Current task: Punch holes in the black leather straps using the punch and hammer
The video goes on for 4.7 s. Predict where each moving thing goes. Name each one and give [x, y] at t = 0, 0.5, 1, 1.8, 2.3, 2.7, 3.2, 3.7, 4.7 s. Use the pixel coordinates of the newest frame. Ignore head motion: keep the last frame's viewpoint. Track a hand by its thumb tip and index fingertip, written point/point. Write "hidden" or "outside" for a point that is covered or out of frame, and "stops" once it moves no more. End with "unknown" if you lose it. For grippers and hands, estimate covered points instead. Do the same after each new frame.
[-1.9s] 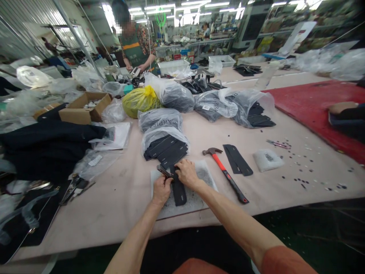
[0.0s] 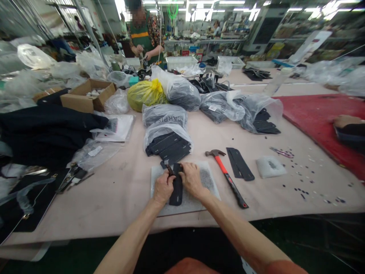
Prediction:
claw hammer with orange and black handle: [226, 174] [226, 174] [226, 174] [226, 174] [226, 174] [227, 175] [223, 168] [245, 133] [225, 174]
metal hole punch: [169, 168] [166, 168] [170, 160] [177, 162] [179, 161] [179, 161] [179, 161] [179, 160] [174, 159]
left hand: [172, 177]/[174, 175] [174, 173]/[175, 171] [177, 165]/[178, 163] [178, 166]/[180, 166] [178, 166]/[180, 166] [179, 167]/[180, 167] [178, 167]/[180, 166] [178, 167]/[180, 165] [175, 163]/[176, 163]
right hand: [181, 174]/[178, 167] [182, 192]/[178, 177] [181, 192]/[181, 176] [181, 192]/[181, 176] [182, 192]/[180, 177] [228, 183]/[229, 178] [223, 165]/[223, 171] [239, 155]/[243, 162] [176, 197]/[176, 180]

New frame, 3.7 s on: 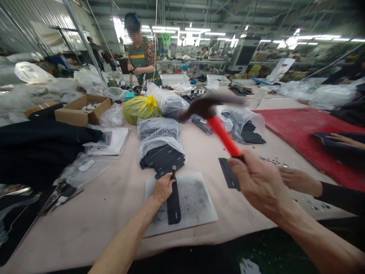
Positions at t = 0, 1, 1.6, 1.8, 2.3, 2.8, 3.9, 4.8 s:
claw hammer with orange and black handle: [231, 146] [219, 185] stops
metal hole punch: [173, 172] [169, 172] [165, 181] [164, 181] [165, 182] [166, 181] [164, 182] [161, 185]
black leather strap: [173, 202] [173, 202] [173, 201] [174, 202] [174, 203] [174, 201] [174, 201] [171, 185]
left hand: [172, 180]/[174, 178] [170, 176]/[170, 176] [168, 189]/[170, 187] [167, 189]/[170, 187] [167, 189]/[169, 188] [168, 188]/[169, 190] [168, 188]/[170, 187] [168, 191]/[171, 189]
right hand: [225, 168]/[230, 174] [171, 212]/[171, 194] [180, 186]/[177, 183] [177, 182]/[175, 181] [175, 183]/[174, 182] [179, 182]/[178, 184] [250, 254]/[250, 258] [173, 203]/[176, 186]

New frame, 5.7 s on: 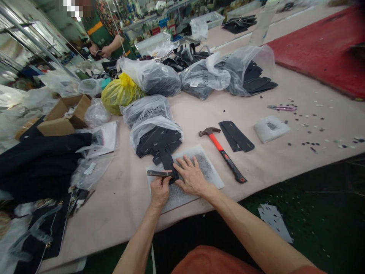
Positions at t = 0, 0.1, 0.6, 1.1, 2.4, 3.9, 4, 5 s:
claw hammer with orange and black handle: [222, 151] [222, 151] [222, 151] [219, 153] [202, 169] [217, 149] stops
metal hole punch: [160, 174] [161, 174] [168, 173] [172, 172] [171, 172] [153, 172] [158, 177] [158, 170]
left hand: [169, 176]/[171, 172] [169, 176]/[171, 172] [171, 176]/[173, 171] [171, 178]/[173, 174] [171, 177]/[173, 174] [159, 175]/[162, 172] [161, 176]/[163, 171] [161, 174]/[164, 169]
right hand: [176, 182]/[174, 165] [176, 182]/[174, 165] [180, 179]/[177, 166] [216, 160]/[217, 159] [212, 176]/[223, 182] [168, 163]/[168, 153] [173, 167]/[168, 160] [199, 200]/[195, 197]

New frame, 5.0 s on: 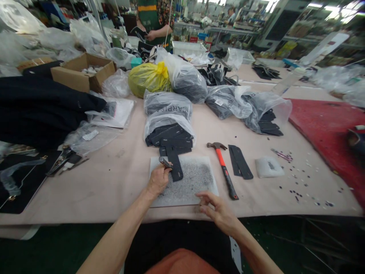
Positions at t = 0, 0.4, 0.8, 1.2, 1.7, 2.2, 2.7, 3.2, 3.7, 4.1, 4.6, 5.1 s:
metal hole punch: [167, 164] [164, 163] [162, 162] [161, 163] [161, 163] [164, 167] [154, 161] [149, 161] [165, 159] [167, 161] stops
black leather strap: [175, 164] [175, 164] [175, 164] [199, 167] [195, 187] [235, 170] [245, 166] stops
black leather strap: hidden hidden hidden [185, 147] [182, 168] [182, 168] [179, 170] [183, 179] [175, 185] stops
left hand: [168, 168]/[172, 165] [168, 168]/[172, 165] [168, 167]/[172, 164] [166, 168]/[169, 165] [166, 167]/[169, 164] [168, 171]/[172, 169] [163, 165]/[165, 163] [159, 163]/[160, 162] [171, 164]/[173, 163] [174, 165]/[176, 163] stops
right hand: [202, 205]/[198, 201] [240, 242]/[240, 247] [177, 161]/[179, 155] [198, 158]/[193, 152] [195, 181]/[189, 173] [238, 161]/[239, 152] [186, 166]/[185, 159] [185, 182]/[185, 166] [176, 189]/[180, 172] stops

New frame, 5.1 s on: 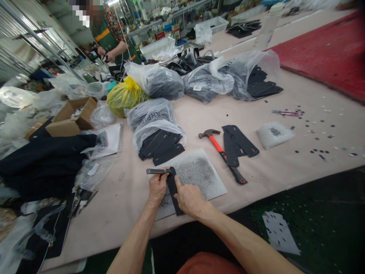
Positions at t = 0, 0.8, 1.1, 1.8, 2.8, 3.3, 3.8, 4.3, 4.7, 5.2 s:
claw hammer with orange and black handle: [222, 152] [222, 152] [222, 152] [222, 153] [207, 147] [227, 119] [214, 143] [209, 153] stops
metal hole punch: [158, 171] [169, 166] [169, 166] [166, 166] [167, 167] [168, 165] [168, 167] [166, 166] [161, 166] [156, 173]
right hand: [177, 195]/[176, 176] [176, 196]/[176, 177] [175, 196]/[176, 178] [223, 157]/[224, 154] [199, 156]/[207, 163] [202, 157]/[207, 163] unknown

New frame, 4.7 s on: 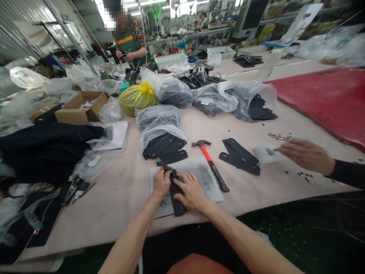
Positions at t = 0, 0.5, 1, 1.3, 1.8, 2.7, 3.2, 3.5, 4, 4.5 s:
claw hammer with orange and black handle: [210, 162] [210, 162] [210, 162] [210, 162] [210, 162] [211, 163] [218, 169] [223, 173] [207, 174] [222, 151]
metal hole punch: [165, 167] [160, 172] [156, 171] [159, 174] [164, 174] [175, 175] stops
black leather strap: [177, 194] [175, 195] [173, 173] [172, 170] [173, 168] [171, 165] stops
left hand: [167, 170]/[168, 170] [166, 177]/[169, 175] [164, 176]/[166, 174] [167, 178]/[170, 175] [172, 178]/[175, 175] [176, 180]/[179, 176] stops
right hand: [174, 198]/[172, 182] [175, 202]/[173, 183] [175, 192]/[172, 175] [178, 188]/[174, 173] [180, 185]/[177, 167] [207, 162]/[209, 158] unknown

